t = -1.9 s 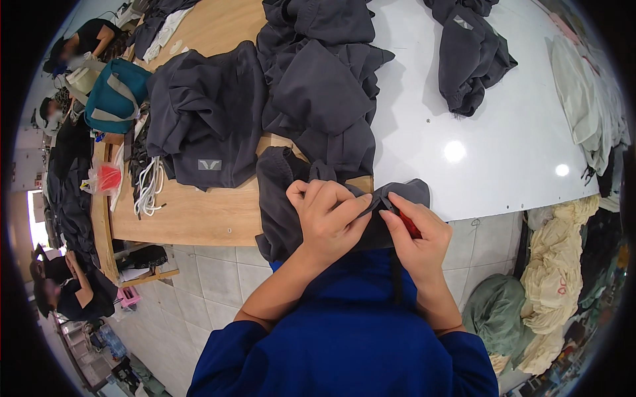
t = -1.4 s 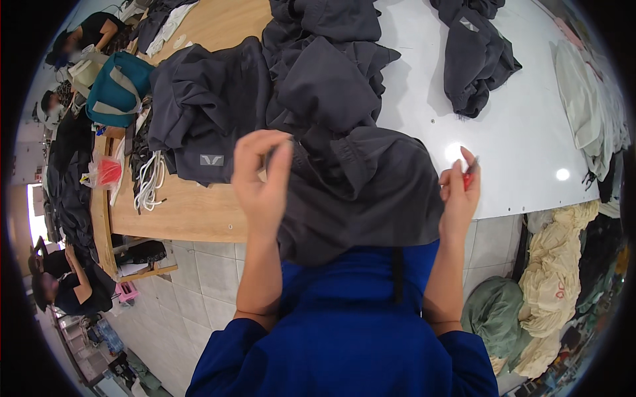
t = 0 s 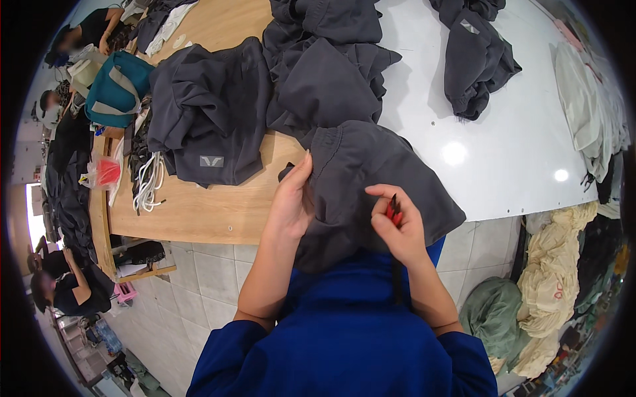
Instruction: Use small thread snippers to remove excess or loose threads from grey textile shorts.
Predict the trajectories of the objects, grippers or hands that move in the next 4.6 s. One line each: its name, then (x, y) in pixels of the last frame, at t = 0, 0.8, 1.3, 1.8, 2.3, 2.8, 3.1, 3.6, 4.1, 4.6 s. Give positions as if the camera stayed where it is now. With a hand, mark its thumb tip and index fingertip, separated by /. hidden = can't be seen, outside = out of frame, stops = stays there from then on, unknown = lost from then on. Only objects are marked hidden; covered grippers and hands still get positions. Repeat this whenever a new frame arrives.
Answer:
red thread snippers: (395, 211) (406, 201) (377, 228) (406, 218) (432, 229) (408, 231) (423, 237) (407, 241) (420, 232) (398, 227)
grey shorts: (363, 191) (363, 197) (363, 197) (364, 200) (367, 202) stops
left hand: (304, 154)/(326, 148) (335, 193)/(334, 172) (343, 191)/(335, 166) (333, 203)/(330, 209) (342, 206)/(346, 215) (350, 196)/(356, 206) (354, 201)/(353, 203) (359, 203)/(357, 200) (352, 205)/(354, 202) (352, 208)/(356, 205)
right hand: (369, 216)/(369, 191) (383, 196)/(383, 194) (352, 230)/(360, 208) (385, 218)/(389, 191) (396, 213)/(392, 217) (371, 233)/(376, 203) (387, 222)/(387, 215) (373, 223)/(382, 214) (392, 254)/(417, 218) (391, 235)/(395, 217)

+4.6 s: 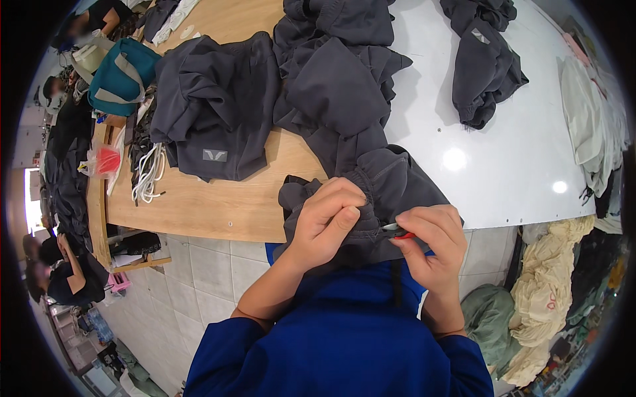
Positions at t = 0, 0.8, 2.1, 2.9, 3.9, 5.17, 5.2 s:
red thread snippers: (402, 232) (403, 240) (394, 227) (392, 228) (413, 250) (398, 237) (398, 237)
left hand: (359, 211)/(362, 208) (371, 209)/(366, 214) (367, 198)/(362, 200) (367, 199)/(364, 200) (369, 208)/(363, 205) (359, 216)/(360, 209) (359, 216)/(360, 210)
right hand: (395, 239)/(401, 222) (401, 242)/(405, 227) (394, 235)/(399, 216) (390, 234)/(396, 215) (384, 226)/(389, 217) (388, 239)/(399, 222) (388, 240)/(399, 223)

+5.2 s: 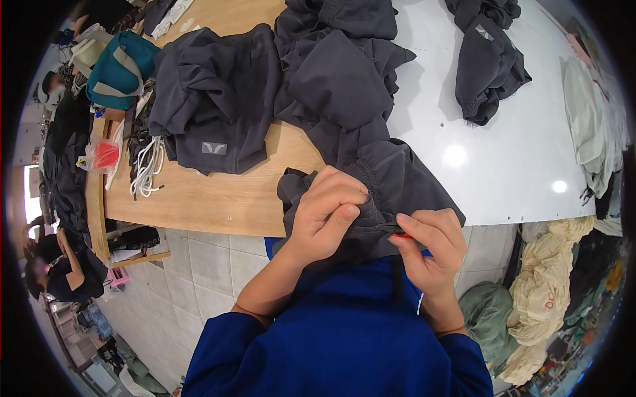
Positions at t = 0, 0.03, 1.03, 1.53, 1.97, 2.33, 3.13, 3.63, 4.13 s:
red thread snippers: (400, 232) (400, 232) (400, 235) (400, 236) (394, 235) (406, 231) (398, 212) (395, 214) (392, 210)
left hand: (361, 210)/(362, 203) (361, 210)/(362, 204) (367, 209)/(366, 205) (370, 203)/(366, 205) (370, 201)/(367, 203) (367, 196)/(364, 199) (354, 192)/(358, 188) stops
right hand: (390, 235)/(401, 217) (389, 236)/(401, 218) (391, 239)/(402, 222) (389, 240)/(400, 222) (388, 239)/(396, 222) (390, 237)/(400, 218) (391, 219)/(401, 196) stops

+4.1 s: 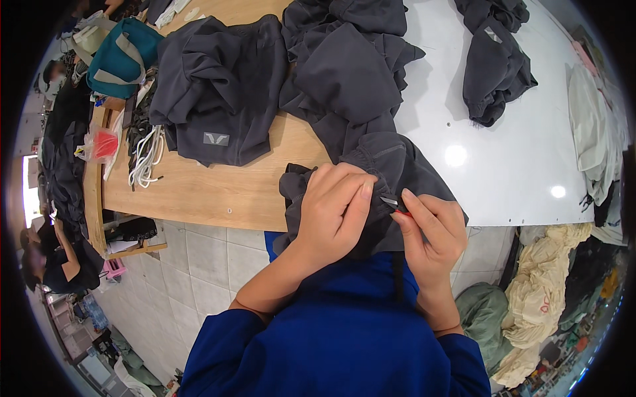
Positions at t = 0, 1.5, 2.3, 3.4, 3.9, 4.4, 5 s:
red thread snippers: (399, 208) (406, 213) (400, 211) (441, 203) (435, 203) (425, 218) (380, 217)
left hand: (365, 188)/(369, 183) (367, 190)/(372, 187) (366, 194)/(372, 190) (363, 197)/(369, 193) (359, 197)/(363, 202) (365, 203)/(357, 195) (349, 175)/(357, 173)
right hand: (395, 216)/(408, 194) (396, 216)/(410, 195) (392, 216)/(406, 196) (411, 189)/(404, 184) (407, 182)/(404, 177) (391, 210)/(412, 167) (362, 204)/(374, 203)

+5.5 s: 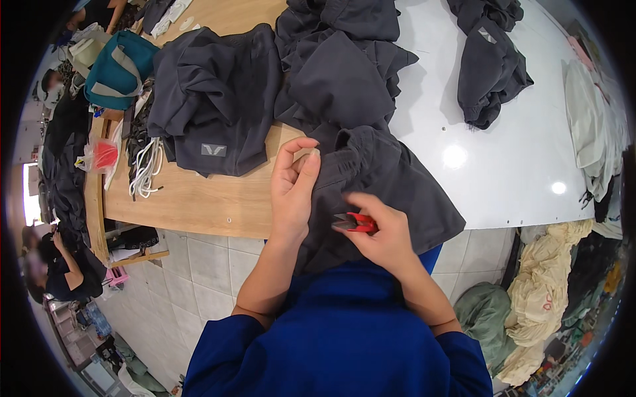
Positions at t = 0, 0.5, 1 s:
red thread snippers: (358, 222) (443, 196) (385, 207)
grey shorts: (370, 198) (364, 203) (359, 210)
left hand: (314, 154)/(314, 144) (319, 170)/(320, 155) (314, 255)/(321, 271)
right hand: (354, 216)/(356, 196) (423, 182)/(417, 163) (380, 207)/(359, 193)

